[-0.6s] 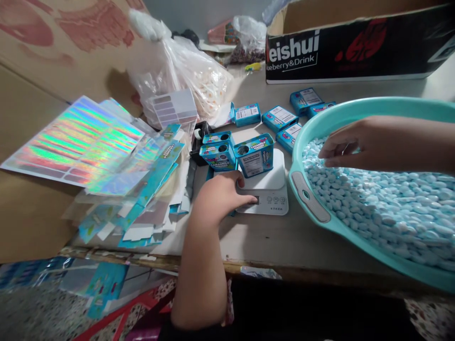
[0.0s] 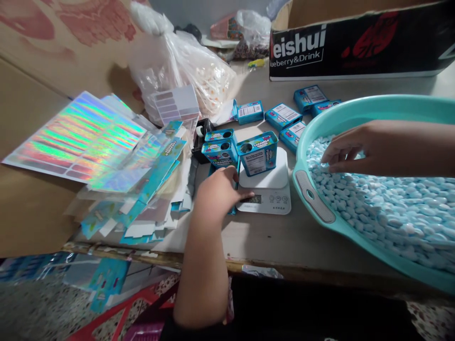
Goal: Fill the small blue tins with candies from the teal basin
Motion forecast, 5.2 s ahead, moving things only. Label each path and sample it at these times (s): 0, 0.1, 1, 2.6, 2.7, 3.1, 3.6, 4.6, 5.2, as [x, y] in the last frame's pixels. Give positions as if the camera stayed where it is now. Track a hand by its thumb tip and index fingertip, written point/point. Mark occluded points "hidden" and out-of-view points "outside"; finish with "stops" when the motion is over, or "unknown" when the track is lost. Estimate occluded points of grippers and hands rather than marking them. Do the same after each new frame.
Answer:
small blue candy tin: [258, 154] [258, 154] [258, 154] [350, 131] [340, 123] [310, 123] [253, 156] stops
left hand: [251, 195]/[237, 185] [245, 189]/[231, 183] [237, 157]/[220, 158] [337, 136]/[382, 112] [328, 136]/[370, 112] [309, 142]/[307, 113] [261, 163]/[245, 136] [193, 132]/[196, 133] [213, 135]/[217, 138]
right hand: [326, 168]/[324, 170] [327, 169]/[324, 171] [329, 170]/[327, 173] [344, 158]/[325, 154] [355, 150]/[331, 147] [358, 149]/[329, 145] [342, 196]/[317, 159] [335, 151]/[328, 147] [334, 151]/[326, 145]

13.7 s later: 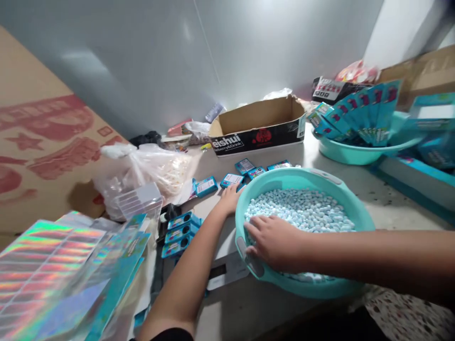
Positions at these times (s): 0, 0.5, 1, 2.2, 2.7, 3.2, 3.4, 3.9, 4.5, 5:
small blue candy tin: [238, 196] [241, 199] [244, 203] [266, 199] [266, 197] [262, 195] [270, 199] [277, 205] [278, 205] [271, 202]
handful of pale blue candies: hidden hidden hidden hidden hidden hidden [298, 187] [298, 174] [292, 179] hidden
left hand: [245, 202]/[246, 188] [247, 192]/[244, 186] [242, 198]/[235, 185] [271, 204]/[269, 185] [266, 204]/[263, 186] [267, 201]/[261, 188] [270, 207]/[267, 190] [276, 213]/[277, 194] [275, 214]/[277, 195] [271, 208]/[271, 196]
right hand: [247, 246]/[248, 230] [270, 213]/[264, 201] [276, 202]/[270, 192] [266, 211]/[265, 229] unknown

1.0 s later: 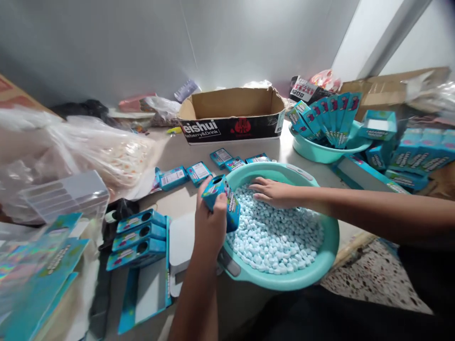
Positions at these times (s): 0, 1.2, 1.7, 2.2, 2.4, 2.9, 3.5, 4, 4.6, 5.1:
small blue candy tin: [221, 201] [245, 195] [245, 193] [241, 191] [248, 196] [256, 202] [256, 202] [249, 199] [240, 195] [245, 194]
handful of pale blue candies: hidden hidden hidden hidden [278, 184] [279, 170] [274, 176] hidden hidden hidden
left hand: [218, 195]/[211, 179] [250, 201]/[248, 181] [244, 201]/[242, 182] [245, 198]/[240, 183] [248, 205]/[246, 186] [254, 211]/[256, 191] [254, 211]/[256, 191] [250, 206]/[250, 192] [243, 200]/[241, 181] [243, 203]/[242, 185]
right hand: [253, 198]/[247, 188] [242, 208]/[241, 226] unknown

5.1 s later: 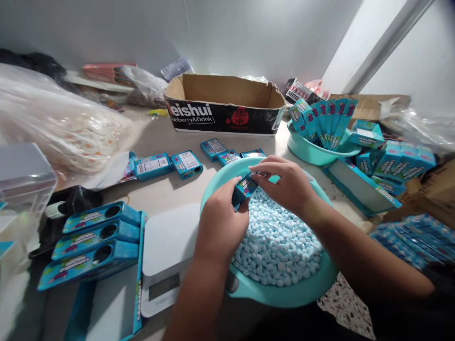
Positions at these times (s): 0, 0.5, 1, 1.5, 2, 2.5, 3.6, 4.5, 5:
small blue candy tin: [247, 189] [248, 189] [230, 181] [230, 181] [235, 183] [246, 188] [252, 193] [230, 183] [234, 183]
handful of pale blue candies: hidden hidden hidden hidden [258, 205] [286, 155] [272, 164] [235, 175] hidden
left hand: [245, 199]/[245, 178] [246, 199]/[245, 177] [239, 188]/[233, 173] [238, 188]/[232, 171] [239, 193]/[236, 174] [246, 198]/[247, 179] [254, 203]/[254, 180] [238, 191]/[234, 167] [240, 191]/[236, 169]
right hand: [253, 175]/[246, 172] [259, 174]/[247, 168] [251, 178]/[247, 177] [261, 264]/[242, 214] [251, 219]/[247, 210] [273, 142]/[284, 136] [273, 139]/[278, 146] [243, 189]/[235, 172] [244, 189]/[243, 181]

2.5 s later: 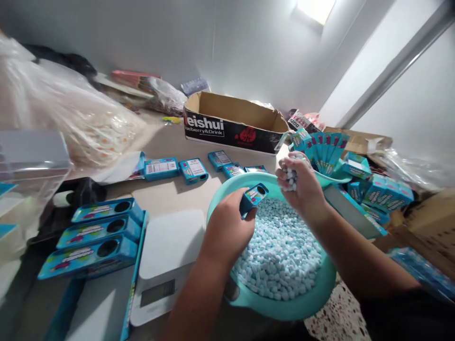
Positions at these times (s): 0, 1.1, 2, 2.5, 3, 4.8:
small blue candy tin: [253, 199] [257, 204] [241, 193] [244, 193] [244, 193] [175, 229]
handful of pale blue candies: [291, 174] [278, 180] [246, 186] hidden hidden hidden
left hand: [251, 208]/[254, 192] [258, 214]/[260, 193] [246, 201]/[244, 179] [247, 201]/[245, 181] [248, 201]/[246, 182] [257, 215]/[254, 203]
right hand: [282, 162]/[290, 158] [282, 160]/[284, 166] [251, 199]/[247, 183] [252, 199]/[253, 192] [261, 184]/[255, 185] [253, 154]/[256, 154]

